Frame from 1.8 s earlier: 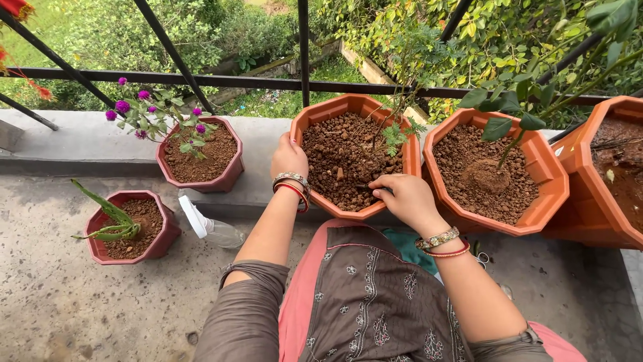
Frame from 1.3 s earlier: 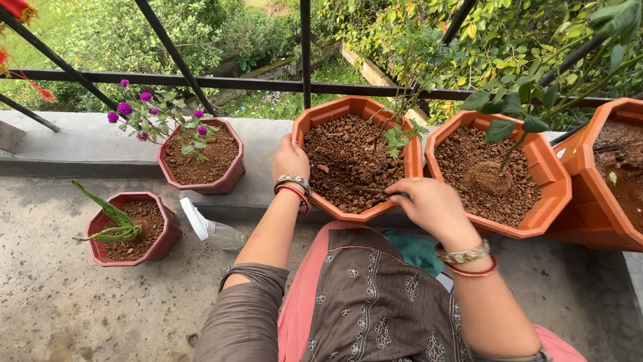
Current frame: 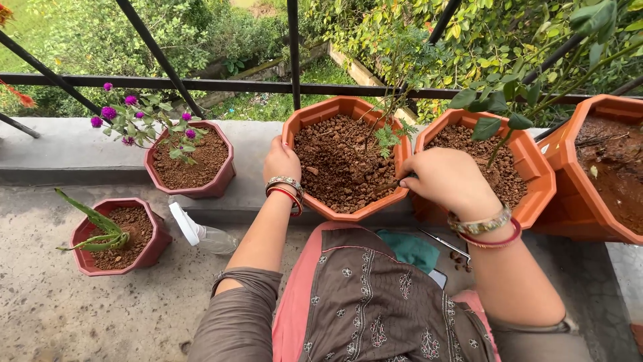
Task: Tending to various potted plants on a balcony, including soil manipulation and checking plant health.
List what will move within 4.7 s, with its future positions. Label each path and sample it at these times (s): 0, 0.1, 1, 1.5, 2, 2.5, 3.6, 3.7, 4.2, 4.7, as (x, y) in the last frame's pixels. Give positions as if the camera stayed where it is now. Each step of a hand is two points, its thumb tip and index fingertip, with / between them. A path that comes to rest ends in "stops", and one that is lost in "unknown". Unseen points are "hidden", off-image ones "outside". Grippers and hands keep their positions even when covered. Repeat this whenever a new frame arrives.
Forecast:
small digging knife with teal handle: (401, 179) (400, 180) (397, 185) (397, 191) (371, 191) (364, 192) (354, 195) (335, 193) (355, 169) (368, 193)
right hand: (404, 183)/(403, 178) (398, 183)/(398, 179) (390, 194)/(390, 186) (395, 197)/(394, 189) (361, 199)/(361, 195) (365, 199)/(367, 192) (355, 202)/(357, 195) (337, 201)/(339, 194) (356, 176)/(359, 171) (365, 197)/(369, 193)

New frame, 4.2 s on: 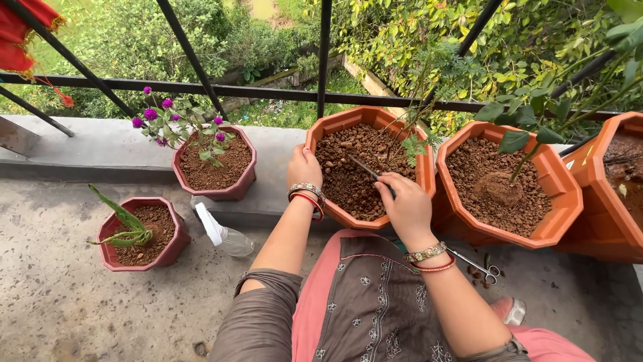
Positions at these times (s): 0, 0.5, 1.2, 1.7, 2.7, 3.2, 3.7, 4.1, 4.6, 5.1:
small digging knife with teal handle: (377, 177) (389, 202) (399, 201) (407, 200) stops
left hand: (305, 148)/(307, 146) (307, 149)/(307, 147) (308, 149)/(308, 147) (308, 149)/(309, 148) (296, 149)/(296, 149) (292, 150)/(291, 149) (292, 144)/(291, 144) (298, 147)/(295, 146) (301, 147)/(305, 145) (302, 147)/(304, 146)
right hand: (378, 184)/(381, 179) (386, 205)/(389, 201) (341, 147)/(344, 144) (335, 149)/(336, 147) (425, 224)/(435, 225) (515, 264)/(525, 269) (501, 278)/(510, 273) (439, 241)/(436, 237) (337, 164)/(328, 163) (336, 161)/(338, 157)

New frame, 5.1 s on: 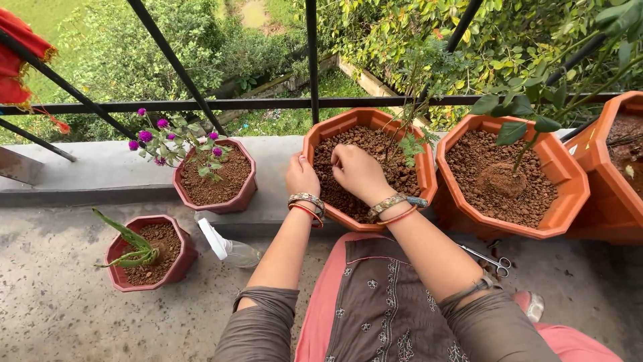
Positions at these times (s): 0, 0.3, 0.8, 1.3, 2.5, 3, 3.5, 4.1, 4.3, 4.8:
small digging knife with teal handle: (412, 200) (412, 200) (412, 200) (412, 200) (389, 198) (384, 186) (398, 206) (363, 204) (366, 190) (365, 202)
left hand: (301, 155)/(303, 153) (302, 156)/(304, 154) (285, 156)/(284, 154) (274, 158)/(277, 159) (299, 156)/(300, 155) stops
right hand: (336, 167)/(337, 162) (363, 220)/(365, 211) (521, 252)/(520, 245) (520, 249)/(525, 244) (386, 206)/(392, 193) (383, 198)/(385, 180) (400, 215)/(398, 196) (360, 208)/(358, 198) (365, 198)/(365, 185) (365, 212)/(359, 197)

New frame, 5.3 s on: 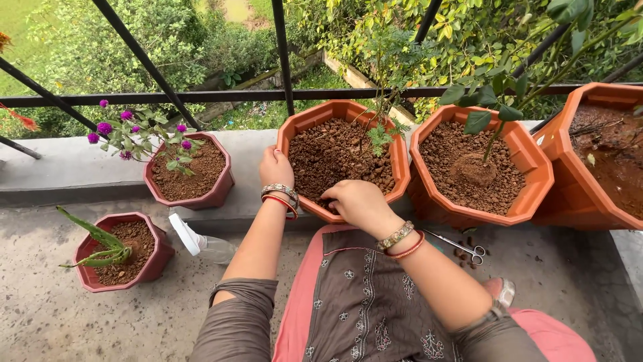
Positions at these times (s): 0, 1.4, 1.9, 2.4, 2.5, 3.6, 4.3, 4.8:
small digging knife with teal handle: (331, 203) (336, 188) hidden hidden hidden hidden (352, 203) (352, 203)
left hand: (276, 149)/(278, 148) (274, 148)/(276, 147) (276, 147)/(277, 145) (279, 147)/(280, 146) (278, 148)/(280, 146) (277, 145)/(280, 145) (266, 150)/(267, 149) (266, 154)/(268, 156)
right hand: (332, 207)/(326, 198) (344, 203)/(333, 188) (344, 199)/(335, 194) (313, 168)/(313, 164) (313, 160)/(313, 157) (316, 158)/(316, 157) (487, 256)/(489, 248) (498, 250)/(505, 239)

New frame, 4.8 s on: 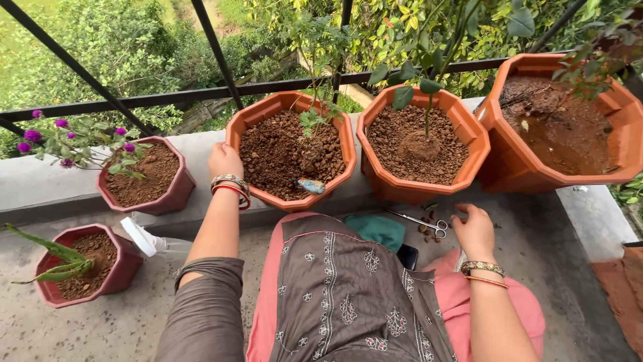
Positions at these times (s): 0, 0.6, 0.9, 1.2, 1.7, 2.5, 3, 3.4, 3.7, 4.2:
small digging knife with teal handle: (308, 185) (308, 185) (308, 185) (308, 185) (308, 185) (317, 177) (311, 172) (314, 170) (315, 172) (320, 167)
left hand: (224, 144)/(227, 146) (226, 144)/(228, 145) (229, 142)/(231, 144) (229, 142)/(233, 144) (238, 148)/(237, 143) (387, 264)/(392, 253) unknown
right hand: (453, 217)/(459, 207) (432, 221)/(436, 209) (418, 228)/(425, 219) (408, 238)/(416, 234) (365, 197)/(364, 194) (307, 182)/(307, 172) (302, 175)/(303, 166) (305, 174)/(304, 165) (308, 176)/(308, 166) (321, 174)/(317, 160)

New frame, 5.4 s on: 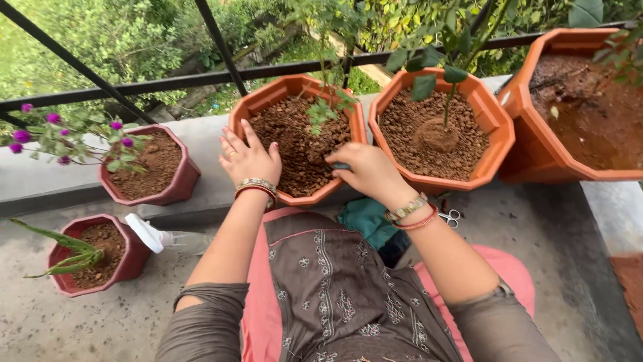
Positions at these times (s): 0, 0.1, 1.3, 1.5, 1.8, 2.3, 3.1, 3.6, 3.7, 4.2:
small digging knife with teal handle: (338, 166) (343, 169) (370, 136) (354, 146) (357, 140) (361, 131) (397, 142) (381, 128) (372, 135) (394, 124)
left hand: (273, 144)/(238, 120) (269, 143)/(235, 122) (259, 138)/(240, 120) stops
right hand: (336, 174)/(331, 161) (346, 176)/(343, 163) (371, 143)/(369, 133) (360, 149)/(356, 145) (360, 166)/(355, 164) (356, 142)/(360, 125) (384, 137)/(392, 133) (366, 128)/(382, 121) (358, 135)/(372, 127) (378, 130)/(390, 120)

